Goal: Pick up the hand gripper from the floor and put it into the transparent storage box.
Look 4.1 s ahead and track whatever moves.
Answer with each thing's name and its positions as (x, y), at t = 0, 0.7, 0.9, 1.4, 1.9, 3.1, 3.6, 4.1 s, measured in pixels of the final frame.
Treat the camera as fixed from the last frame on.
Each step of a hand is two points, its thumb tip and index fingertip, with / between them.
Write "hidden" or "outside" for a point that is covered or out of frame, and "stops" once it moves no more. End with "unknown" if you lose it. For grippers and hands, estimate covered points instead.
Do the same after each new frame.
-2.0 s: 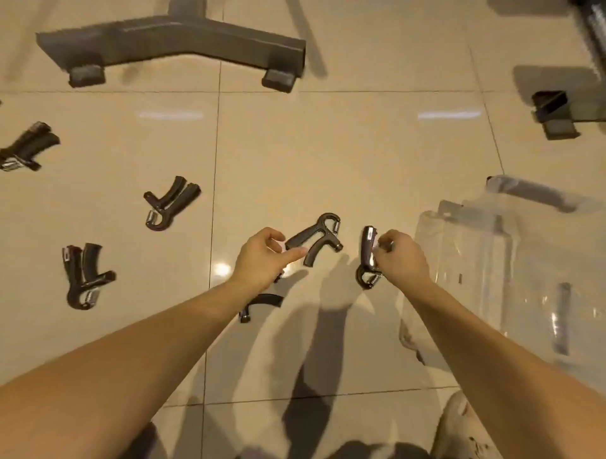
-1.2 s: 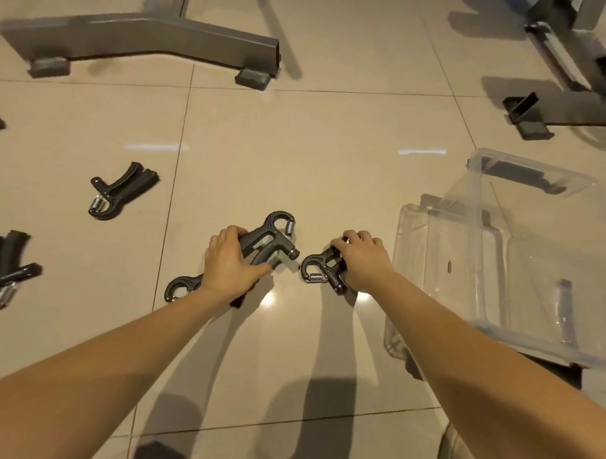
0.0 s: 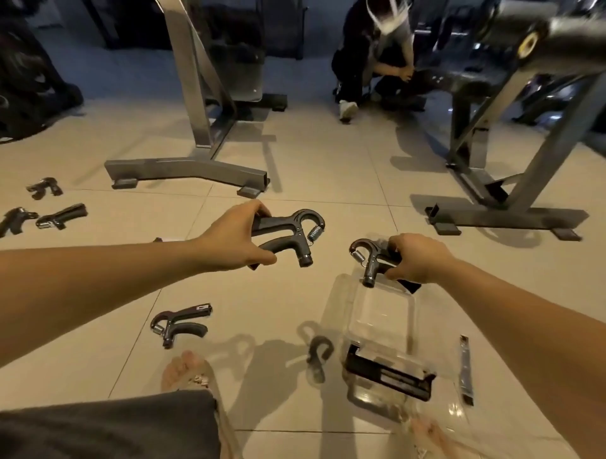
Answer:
black hand gripper: (289, 237) (323, 265) (306, 263) (286, 299) (273, 292) (301, 253) (311, 264) (311, 265)
black hand gripper: (377, 260) (337, 312) (322, 318) (310, 330) (318, 307) (320, 297) stops
left hand: (276, 256)/(272, 219) (312, 282)/(307, 258) (299, 281)/(291, 258) (281, 317)/(272, 301) (272, 313)/(258, 297) (300, 276)/(284, 254) (288, 273)/(292, 275) (296, 278)/(297, 266)
right hand: (385, 271)/(389, 255) (348, 323)/(350, 310) (334, 327)/(334, 313) (316, 341)/(317, 327) (319, 315)/(327, 307) (316, 257)/(315, 264) (332, 258)/(328, 265) (330, 248)/(333, 262)

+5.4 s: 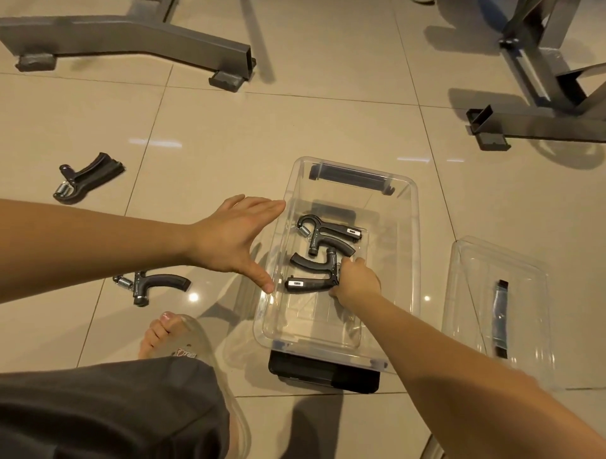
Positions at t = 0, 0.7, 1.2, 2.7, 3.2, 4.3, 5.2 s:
black hand gripper: (149, 284) (149, 284) (149, 284) (133, 237) (133, 242) (309, 306) (313, 311)
black hand gripper: (87, 179) (87, 179) hidden (112, 181) (124, 224) (241, 245) (263, 243)
left hand: (276, 287)/(285, 200) (278, 289)/(287, 202) (146, 230)/(146, 198) (103, 191)/(81, 175) (105, 227)/(105, 207) (242, 268)/(248, 231) (265, 264)/(279, 225)
right hand: (330, 292)/(344, 270) (328, 288)/(337, 254) (286, 204)/(276, 192) (156, 251)/(161, 230) (159, 256)/(174, 234) (323, 321)/(327, 290) (336, 301)/(322, 297)

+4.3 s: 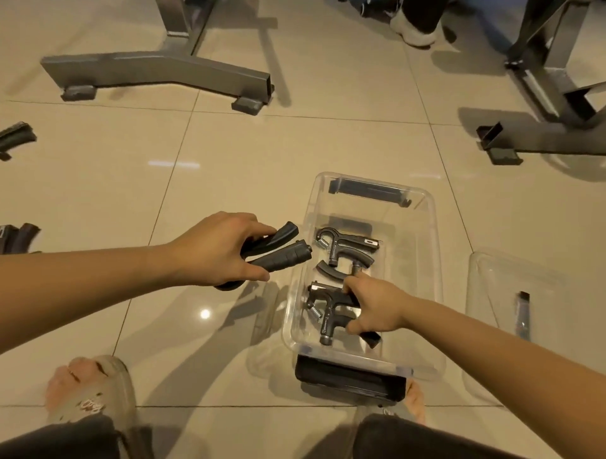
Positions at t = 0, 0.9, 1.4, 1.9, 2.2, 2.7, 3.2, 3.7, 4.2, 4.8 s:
black hand gripper: (265, 256) (288, 251) (290, 250) (293, 248) (316, 250) (350, 233) (342, 229) (341, 260) (334, 312) (333, 315)
left hand: (272, 274)/(276, 240) (293, 271)/(304, 235) (293, 271)/(307, 235) (296, 269)/(310, 234) (319, 272)/(331, 235) (307, 248)/(319, 219) (313, 214)/(314, 222) (321, 240)/(318, 237) (304, 294)/(315, 219) (304, 293)/(314, 220)
right hand: (345, 328)/(349, 299) (357, 311)/(342, 308) (348, 311)/(333, 301) (362, 255)/(352, 255) (348, 228)/(342, 236) (383, 231)/(373, 232) (385, 201)/(379, 202) (349, 278)/(346, 244) (346, 319)/(344, 301) (346, 323)/(348, 305)

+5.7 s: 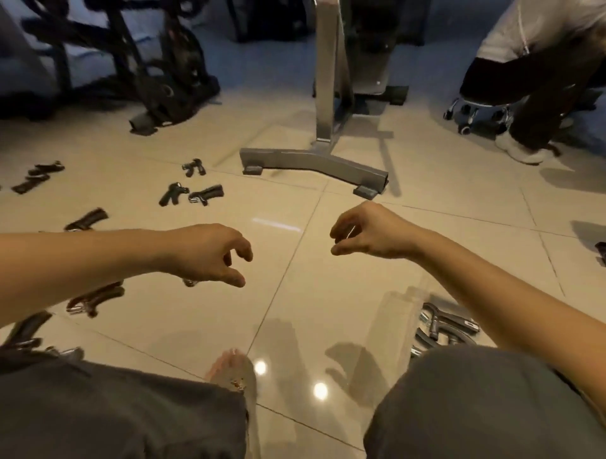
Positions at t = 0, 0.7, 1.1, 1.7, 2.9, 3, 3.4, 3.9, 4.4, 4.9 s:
black hand gripper: (190, 281) (190, 281) (194, 267) (200, 277) (435, 262) (452, 269) (459, 298) (436, 315) (434, 312) (440, 311)
black hand gripper: (95, 299) (95, 299) (102, 292) (133, 289) (353, 257) (368, 257) (378, 271) (375, 271) (379, 274) (376, 277)
left hand: (249, 284)/(251, 261) (72, 306)/(68, 293) (106, 293)/(100, 275) (140, 281)/(140, 267) (386, 274)/(385, 237) (403, 275)/(401, 237) (410, 284)/(410, 254) (407, 279)/(402, 255) stops
right hand: (332, 251)/(334, 239) (176, 259)/(173, 254) (197, 254)/(181, 245) (200, 273)/(206, 260) (441, 278)/(464, 263) (456, 285)/(480, 272) (465, 308)/(483, 297) (447, 321)/(458, 311) (444, 320)/(460, 314) (441, 288)/(453, 288)

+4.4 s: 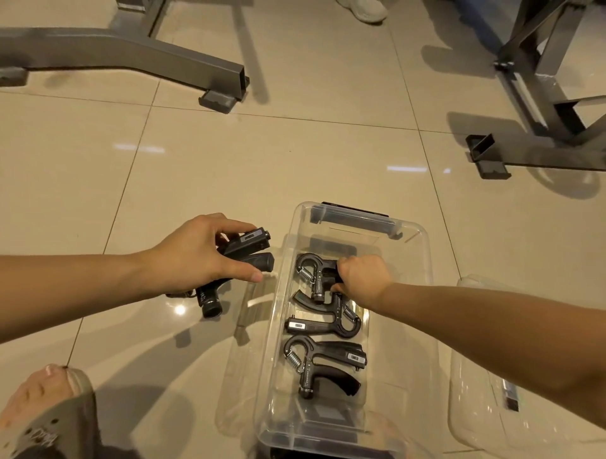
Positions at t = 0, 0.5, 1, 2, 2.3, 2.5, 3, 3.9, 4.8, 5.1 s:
black hand gripper: (231, 262) (221, 273) (225, 288) (206, 210) (217, 234) (224, 256) (253, 272) (322, 317) (320, 324) (329, 341)
left hand: (265, 278)/(265, 234) (260, 287)/(258, 237) (268, 313)/(274, 248) (215, 248)/(202, 232) (191, 247)/(197, 233) (192, 250)/(206, 233) (232, 257)/(233, 229) (285, 348)/(297, 244) (262, 330)/(278, 244) (63, 333)/(77, 277)
right hand: (332, 283)/(349, 269) (323, 250)/(338, 246) (259, 255)/(262, 262) (222, 269)/(236, 254) (262, 222)/(276, 172) (262, 287)/(239, 194) (277, 297)/(271, 241) (334, 333)/(329, 297) (340, 306)/(337, 279) (213, 278)/(230, 247)

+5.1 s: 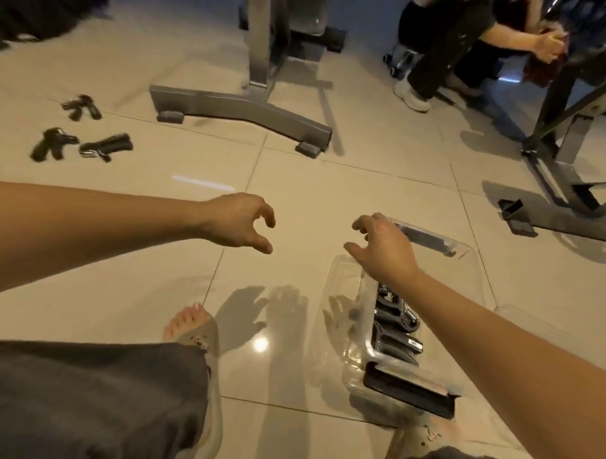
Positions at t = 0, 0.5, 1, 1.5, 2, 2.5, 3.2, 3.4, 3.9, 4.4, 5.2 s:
black hand gripper: hidden outside outside outside outside outside outside outside (307, 300) (441, 218) (358, 231)
black hand gripper: hidden hidden outside outside outside outside outside outside (472, 285) (474, 283) (401, 291)
left hand: (275, 250)/(273, 226) outside outside outside outside outside outside outside (375, 297)/(288, 146) (475, 223)/(444, 151) (376, 241)/(369, 201)
right hand: (345, 242)/(353, 227) (14, 289)/(37, 253) outside outside outside outside outside (24, 279)/outside (425, 280)/(407, 225) (454, 296)/(441, 259) (401, 309)/(409, 281)

